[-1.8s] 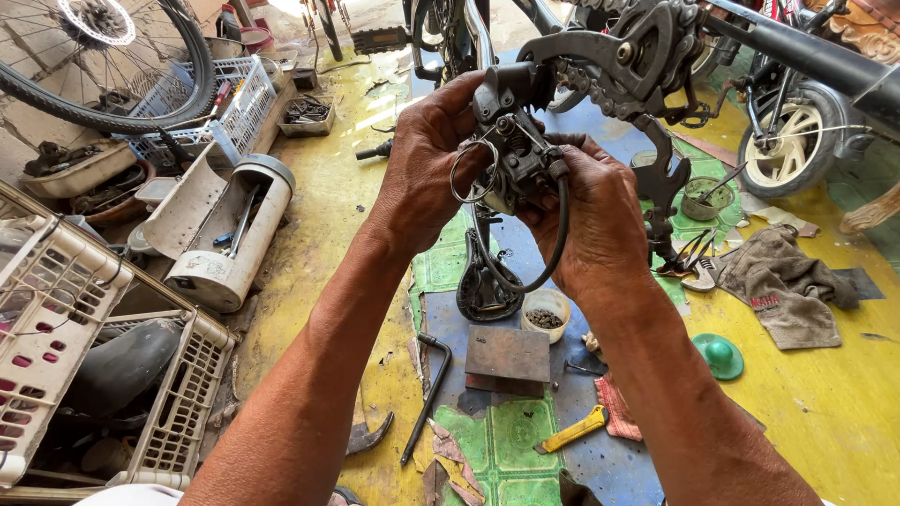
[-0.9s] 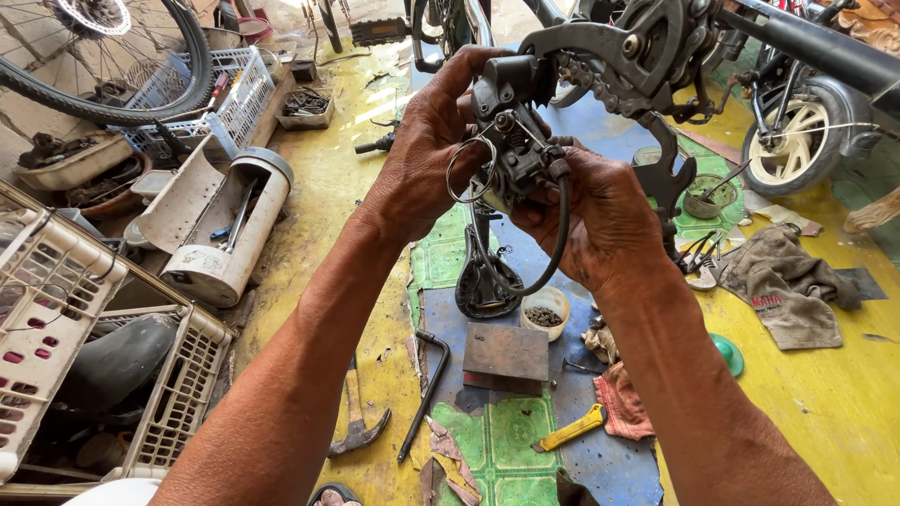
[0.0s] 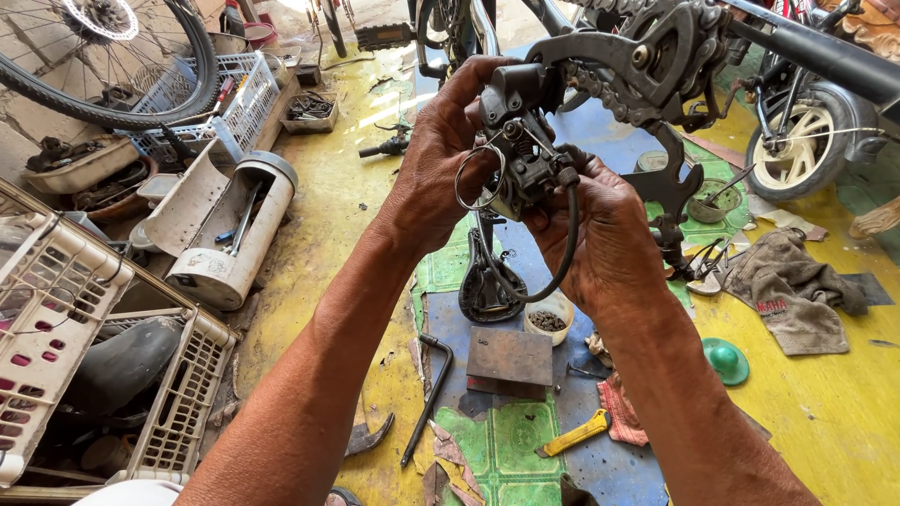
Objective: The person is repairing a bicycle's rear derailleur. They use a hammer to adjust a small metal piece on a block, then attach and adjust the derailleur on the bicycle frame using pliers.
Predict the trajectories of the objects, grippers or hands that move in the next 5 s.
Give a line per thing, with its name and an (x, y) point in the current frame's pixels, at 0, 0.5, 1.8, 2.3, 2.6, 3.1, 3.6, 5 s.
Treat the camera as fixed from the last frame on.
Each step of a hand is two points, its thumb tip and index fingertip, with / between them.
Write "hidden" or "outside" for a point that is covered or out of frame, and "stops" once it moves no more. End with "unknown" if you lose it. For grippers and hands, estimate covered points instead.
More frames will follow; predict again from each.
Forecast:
black rear derailleur: (520, 141) (524, 139) (522, 139) (521, 139) (529, 140) (540, 140) (536, 137) hidden
left hand: (501, 163)/(526, 79) (508, 161)/(525, 72) (527, 144)/(520, 67) (508, 155)/(517, 69) (521, 140)/(523, 76) (530, 147)/(523, 75) (513, 138)/(520, 86) (462, 263)/(460, 242)
right hand: (559, 174)/(553, 150) (551, 184)/(579, 156) (556, 153)/(543, 146) (559, 178)/(531, 168) (515, 211)/(503, 196) (488, 222)/(487, 213) (495, 222)/(494, 224) (548, 311)/(552, 309)

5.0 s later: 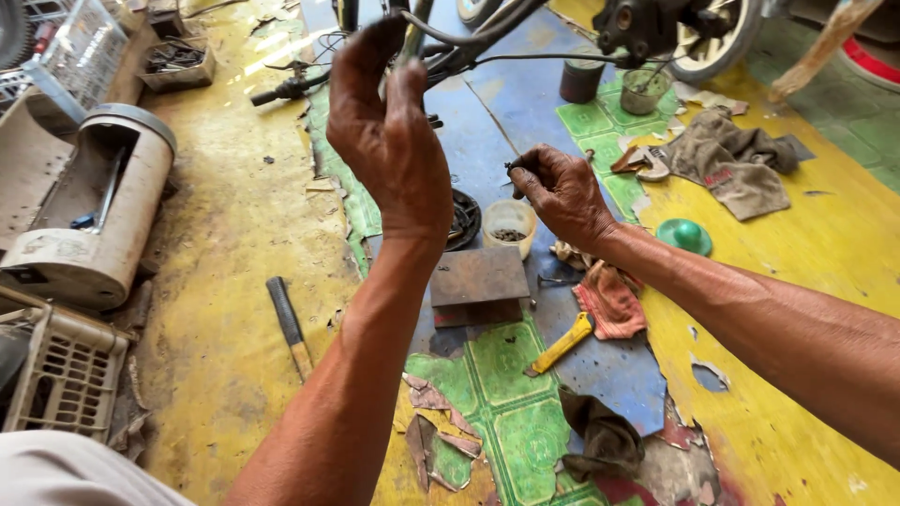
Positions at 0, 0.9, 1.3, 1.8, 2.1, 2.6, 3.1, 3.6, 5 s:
small dark metal chain piece: (512, 166) (520, 266) (487, 300) (492, 299) (486, 300) (488, 297) (488, 297) (498, 291) (497, 290)
left hand: (406, 62)/(397, 27) (469, 278)/(468, 262) (481, 306)/(480, 290) (484, 304)/(485, 293) (485, 304)/(487, 294) (492, 303)/(490, 292) (494, 300)/(492, 293) (494, 289)/(492, 284) (499, 290)/(497, 284)
right hand: (516, 175)/(519, 175) (522, 271)/(520, 262) (503, 295)/(501, 284) (507, 300)/(504, 289) (557, 283)/(551, 276) (541, 314)/(537, 303) (544, 267)/(539, 258) (511, 291)/(516, 278) (634, 257)/(640, 251)

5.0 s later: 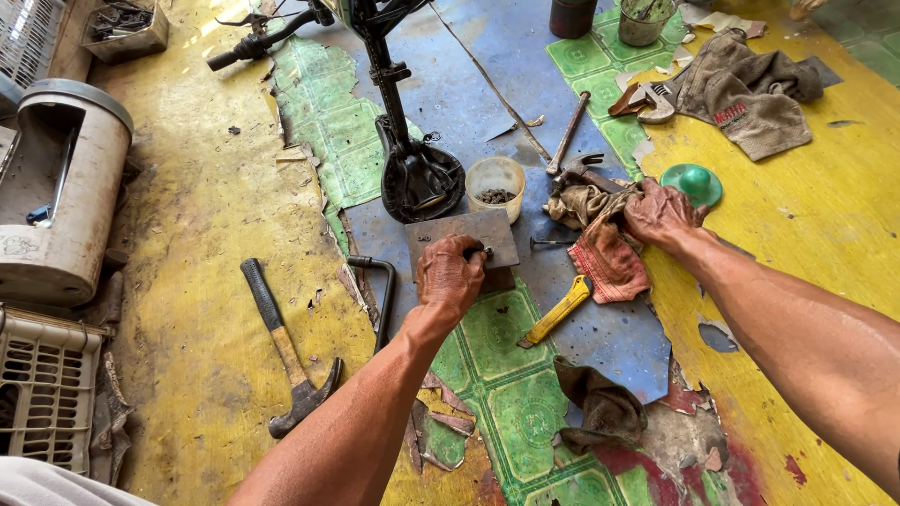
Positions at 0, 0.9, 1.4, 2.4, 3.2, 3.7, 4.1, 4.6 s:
dark-handled claw hammer: (647, 207) (616, 165) (582, 243) (584, 251) (587, 252) (581, 230) (577, 246) (580, 243)
right hand: (635, 204)/(641, 197) (618, 173)/(631, 176) (584, 251)/(591, 238) (577, 265)/(584, 242) (583, 261)/(590, 241) (589, 241)/(591, 231) (581, 253)/(582, 244) (585, 252)/(588, 240)

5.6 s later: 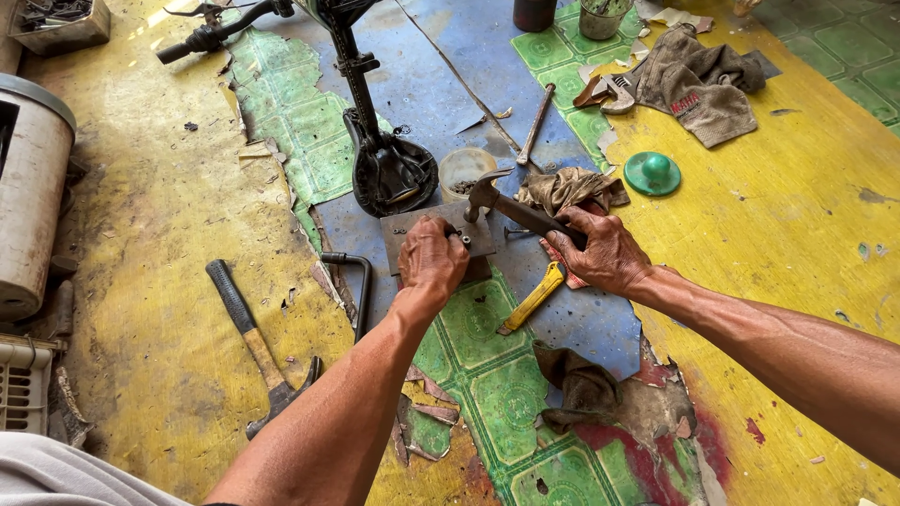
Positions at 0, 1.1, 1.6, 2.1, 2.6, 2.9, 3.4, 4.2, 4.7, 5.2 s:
dark-handled claw hammer: (548, 228) (550, 234) (548, 235) (549, 236) (550, 234) (550, 232) (551, 229) (557, 230) (581, 218) (595, 248)
right hand: (550, 237)/(552, 226) (551, 243)/(551, 232) (551, 247)/(552, 231) (552, 248)/(554, 233) (554, 246)/(555, 228) (553, 244)/(556, 229) (553, 241)/(558, 222) (554, 242)/(557, 223) (587, 226)/(588, 221) (607, 254)/(617, 262)

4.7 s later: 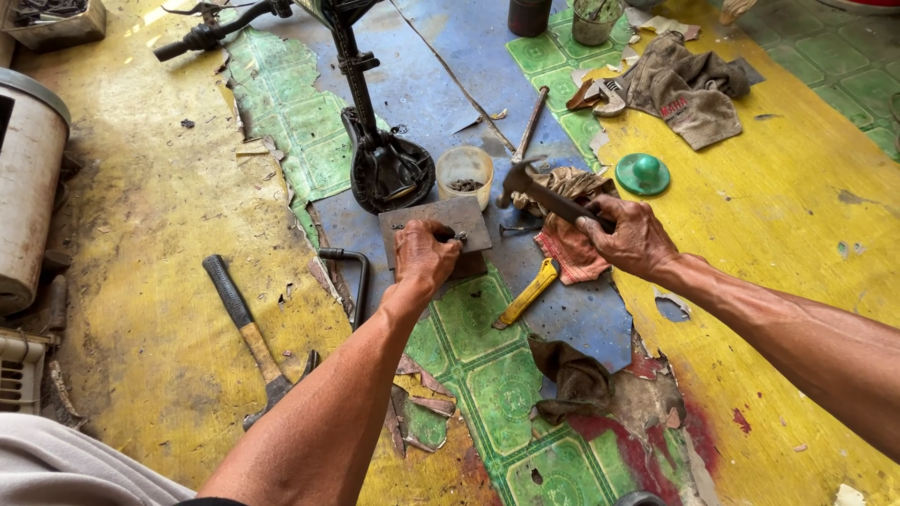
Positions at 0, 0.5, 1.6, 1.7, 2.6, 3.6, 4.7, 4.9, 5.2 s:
dark-handled claw hammer: (577, 214) (590, 244) (580, 245) stops
small dark metal chain piece: (453, 236) (453, 236) (463, 223) (461, 221) (458, 209) (449, 203) (446, 211) (446, 210) (452, 202)
left hand: (454, 241)/(450, 230) (457, 235)/(451, 228) (461, 222)/(464, 225) (459, 223)/(463, 225) (394, 226)/(388, 208) (425, 203)/(411, 200) (440, 205)/(432, 205) (436, 203)/(430, 199) (444, 204)/(448, 206)
right hand: (582, 223)/(583, 218) (602, 251)/(611, 258) (469, 223)/(469, 214) (469, 221)/(469, 215) (462, 217)/(459, 213) (454, 212)/(445, 200) (456, 213)/(455, 204) (458, 211)/(456, 204) (464, 201)/(459, 194)

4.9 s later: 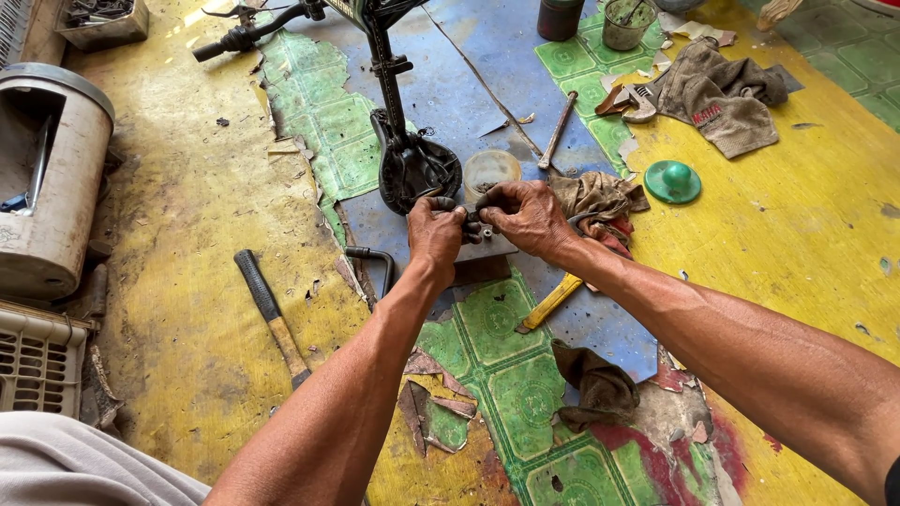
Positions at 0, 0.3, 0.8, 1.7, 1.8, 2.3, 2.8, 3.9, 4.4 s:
dark-handled claw hammer: (605, 250) (605, 250) (605, 250) (605, 250) (605, 250) (605, 250) (605, 246) (609, 238) (533, 205)
small dark metal chain piece: (471, 211) (478, 203) (478, 197) (480, 197) (479, 198) (482, 200) (452, 214) (456, 224) (449, 223)
left hand: (462, 204)/(455, 200) (470, 205)/(473, 207) (472, 197)/(470, 192) (475, 201)/(475, 192) (474, 203)/(473, 193) (474, 200)/(470, 194) (455, 213)/(451, 210) (448, 222)/(447, 216) (444, 224)/(442, 216)
right hand: (484, 212)/(481, 206) (490, 203)/(485, 195) (489, 203)/(485, 189) (489, 204)/(488, 193) (489, 203)/(489, 193) (489, 205)/(489, 193) (593, 229)/(599, 204) (604, 240)/(611, 223) (523, 211)/(530, 191)

